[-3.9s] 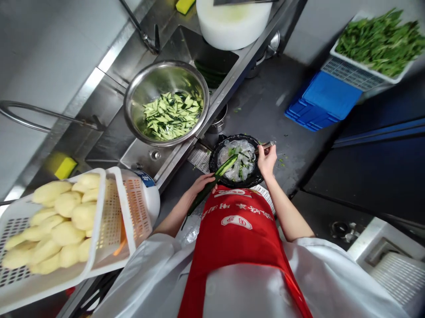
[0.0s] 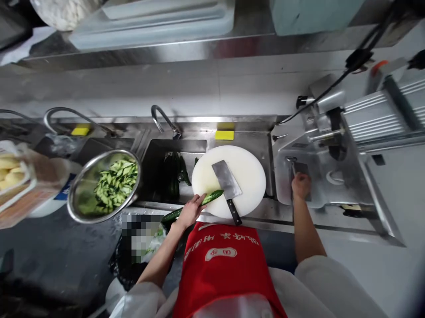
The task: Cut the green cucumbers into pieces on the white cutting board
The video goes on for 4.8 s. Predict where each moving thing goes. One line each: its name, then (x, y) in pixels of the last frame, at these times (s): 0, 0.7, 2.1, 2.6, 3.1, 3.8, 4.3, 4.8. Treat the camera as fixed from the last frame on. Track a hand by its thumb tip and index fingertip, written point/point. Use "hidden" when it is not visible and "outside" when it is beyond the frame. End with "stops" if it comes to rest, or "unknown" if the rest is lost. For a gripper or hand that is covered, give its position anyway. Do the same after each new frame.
long green cucumber: (193, 207) (194, 181) (211, 176) stops
steel cleaver with black handle: (227, 185) (238, 183) (260, 201) (246, 190) (244, 186) (235, 200) (233, 199) (228, 196)
left hand: (205, 206)/(207, 195) (200, 186)/(208, 182) (234, 193)/(236, 190) (168, 210)/(165, 206) (184, 197)/(188, 193) (221, 187)/(223, 186) (217, 184)/(219, 183) (209, 180)/(214, 178)

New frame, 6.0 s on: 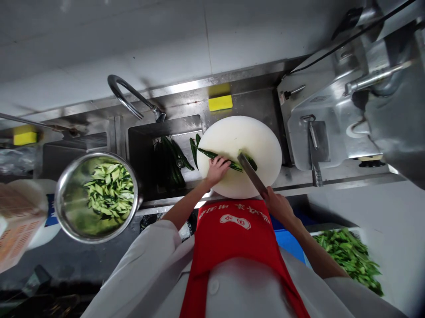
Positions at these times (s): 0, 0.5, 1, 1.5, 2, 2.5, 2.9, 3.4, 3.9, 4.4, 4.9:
long green cucumber: (220, 159) (223, 160) (223, 160) (221, 159) (224, 160) (225, 160) (241, 162) stops
steel cleaver with black handle: (253, 175) (249, 179) (239, 175) (231, 171) (226, 170) (225, 168) (228, 168) (237, 184) (238, 179) (235, 183) (234, 182)
cucumber stem end: hidden hidden hidden hidden hidden (192, 153) (167, 227) hidden hidden hidden hidden
short cucumber chunk: hidden hidden hidden hidden hidden hidden hidden (219, 159) (219, 173) (222, 177) (222, 177)
left hand: (228, 166)/(230, 162) (235, 168)/(236, 166) (228, 165)/(230, 164) (220, 163)/(222, 162) (213, 158)/(217, 157) (207, 158)/(209, 154) (168, 234)/(168, 233) (211, 163)/(213, 158) (218, 171)/(215, 169) (223, 178)/(225, 176) (221, 179)/(224, 176)
right hand: (265, 194)/(266, 193) (266, 209)/(262, 204) (254, 202)/(253, 198) (244, 196)/(243, 191) (239, 195)/(240, 193) (236, 189)/(238, 188) (237, 185)/(241, 185) (255, 203)/(256, 201) (252, 197)/(254, 197) stops

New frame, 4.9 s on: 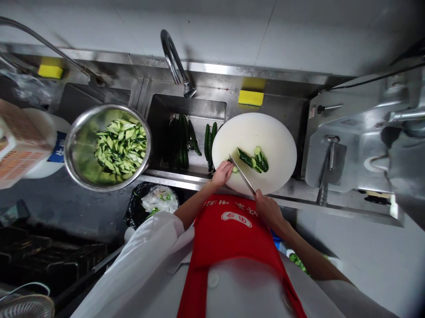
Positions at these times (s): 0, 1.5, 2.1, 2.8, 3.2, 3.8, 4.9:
short cucumber chunk: hidden hidden hidden (243, 156) (222, 153) (231, 168) (229, 169)
left hand: (233, 169)/(236, 167) (230, 170)/(233, 169) (230, 172)/(233, 170) (240, 159)/(245, 153) (224, 154)/(219, 153) (231, 169)/(233, 168) (228, 171)/(232, 169)

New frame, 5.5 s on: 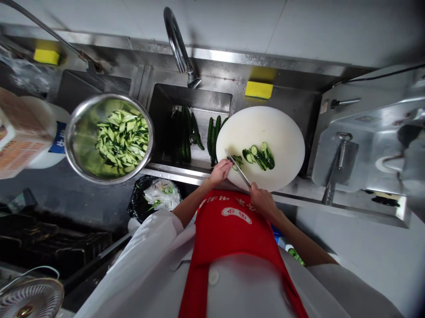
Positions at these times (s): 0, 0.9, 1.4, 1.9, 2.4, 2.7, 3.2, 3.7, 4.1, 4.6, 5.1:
steel cleaver with black handle: (241, 171) (242, 170) (239, 181) (250, 169) (248, 171) (247, 170) (244, 169) (242, 168) (241, 164) (241, 168) (238, 164)
short cucumber chunk: hidden hidden (258, 152) (237, 160) (238, 163) (239, 163) (237, 164) (237, 163) stops
left hand: (231, 168)/(235, 166) (230, 168)/(233, 166) (256, 159)/(261, 153) (238, 156)/(232, 150) (239, 165)/(241, 166) (239, 165)/(241, 164) (236, 165)/(239, 164) (236, 165)/(239, 164) (233, 166)/(236, 164) stops
right hand: (254, 193)/(255, 191) (256, 191)/(259, 193) (256, 198)/(257, 198) (260, 191)/(261, 192) (260, 197)/(259, 197) (259, 196)/(257, 193) (255, 192)/(255, 192) (254, 190)/(254, 188) (251, 187)/(252, 186) stops

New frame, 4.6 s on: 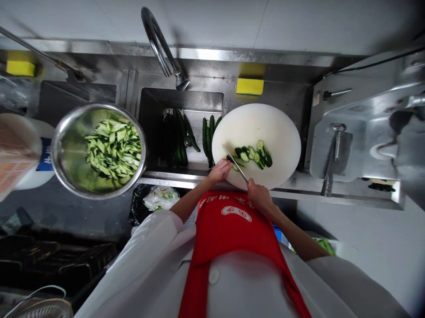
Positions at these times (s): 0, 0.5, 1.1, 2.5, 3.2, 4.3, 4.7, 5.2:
steel cleaver with black handle: (239, 170) (236, 166) (242, 165) (243, 170) (238, 165) (234, 162) stops
left hand: (231, 169)/(235, 167) (230, 169)/(235, 167) (232, 150)/(234, 145) (236, 166)/(238, 165) (232, 166)/(235, 166) (230, 168)/(233, 167) stops

